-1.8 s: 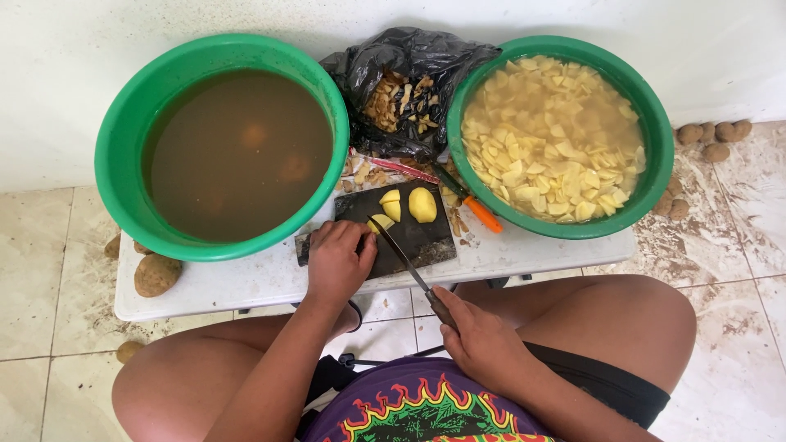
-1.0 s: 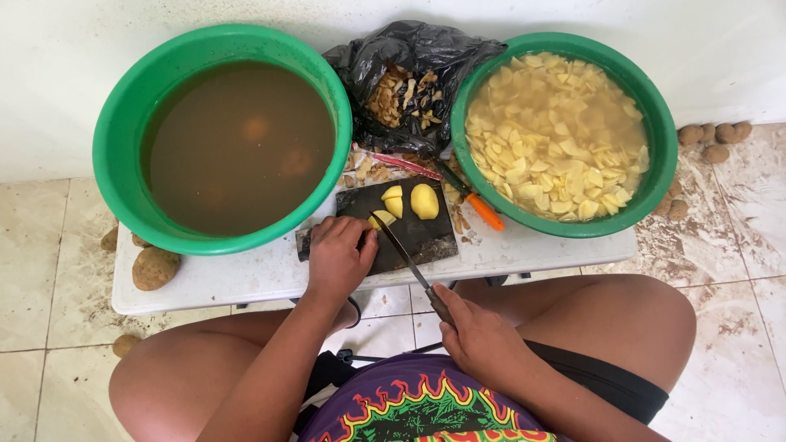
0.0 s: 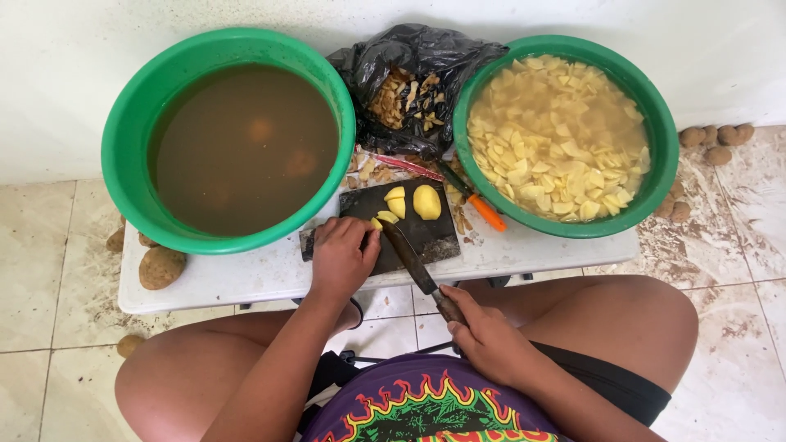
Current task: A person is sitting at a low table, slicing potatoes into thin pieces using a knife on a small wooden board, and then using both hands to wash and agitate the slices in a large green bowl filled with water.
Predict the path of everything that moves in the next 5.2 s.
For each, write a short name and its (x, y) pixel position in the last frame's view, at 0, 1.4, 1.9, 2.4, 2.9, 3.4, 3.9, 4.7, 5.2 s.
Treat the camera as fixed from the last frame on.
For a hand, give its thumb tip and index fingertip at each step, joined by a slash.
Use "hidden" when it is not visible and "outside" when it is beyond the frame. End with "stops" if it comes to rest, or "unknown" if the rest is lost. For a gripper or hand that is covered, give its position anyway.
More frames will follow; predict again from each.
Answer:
left hand: (374, 232)/(371, 234) (373, 234)/(369, 229) (372, 235)/(369, 230) (372, 234)/(369, 230) (371, 234)/(368, 232) (371, 233)/(369, 231) (374, 235)/(376, 219) (372, 234)/(370, 227) (371, 234)/(369, 230)

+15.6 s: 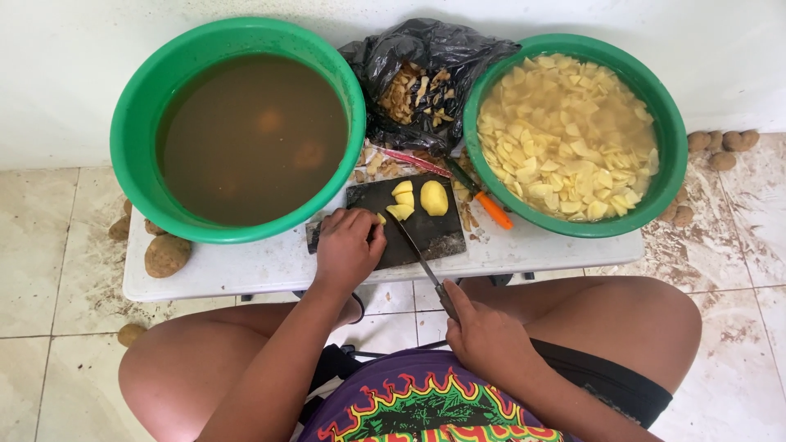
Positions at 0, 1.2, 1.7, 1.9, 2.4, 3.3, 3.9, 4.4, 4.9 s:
left hand: (376, 226)/(375, 227) (375, 226)/(374, 229) (375, 225)/(374, 228) (375, 225)/(374, 227) (380, 229)/(385, 205) (374, 227)/(374, 226) stops

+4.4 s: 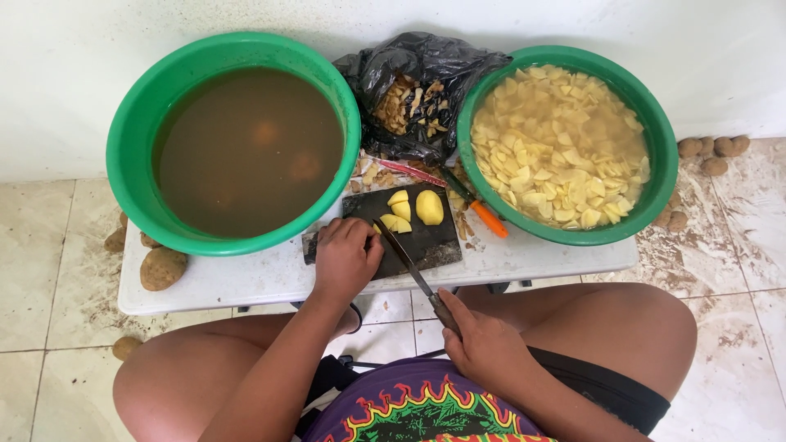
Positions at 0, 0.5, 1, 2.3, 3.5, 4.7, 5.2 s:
left hand: (371, 236)/(369, 241) (371, 235)/(372, 239) (371, 236)/(377, 226) (373, 238)/(374, 235) stops

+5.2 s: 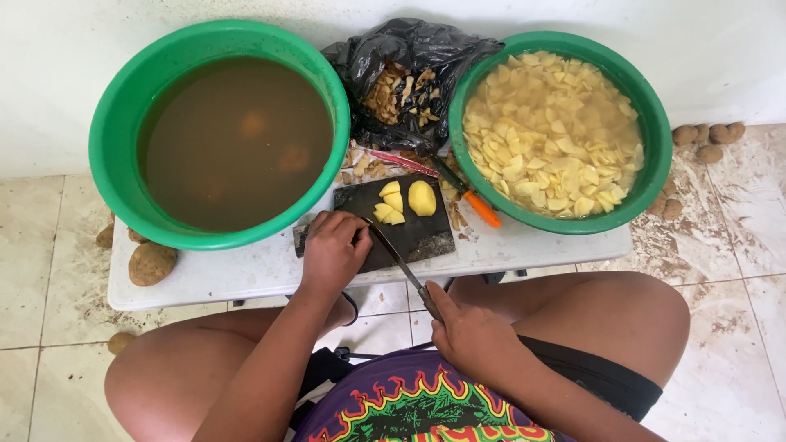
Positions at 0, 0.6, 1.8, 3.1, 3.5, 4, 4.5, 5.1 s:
dark-bladed kitchen knife: (407, 269) (412, 266) (427, 266) (403, 267) (402, 267) (400, 266) (409, 273) (416, 269)
left hand: (361, 226)/(363, 228) (361, 226)/(362, 226) (367, 238)/(369, 232) (353, 233)/(358, 233) (354, 232)/(358, 233) (353, 231)/(358, 234) (356, 229)/(357, 225) (361, 249)/(375, 222)
right hand: (437, 326)/(432, 283) (450, 327)/(443, 283) (455, 322)/(451, 276) (435, 322)/(430, 280) (434, 322)/(430, 280) (432, 321)/(428, 281) (448, 329)/(439, 287) (462, 317)/(442, 286)

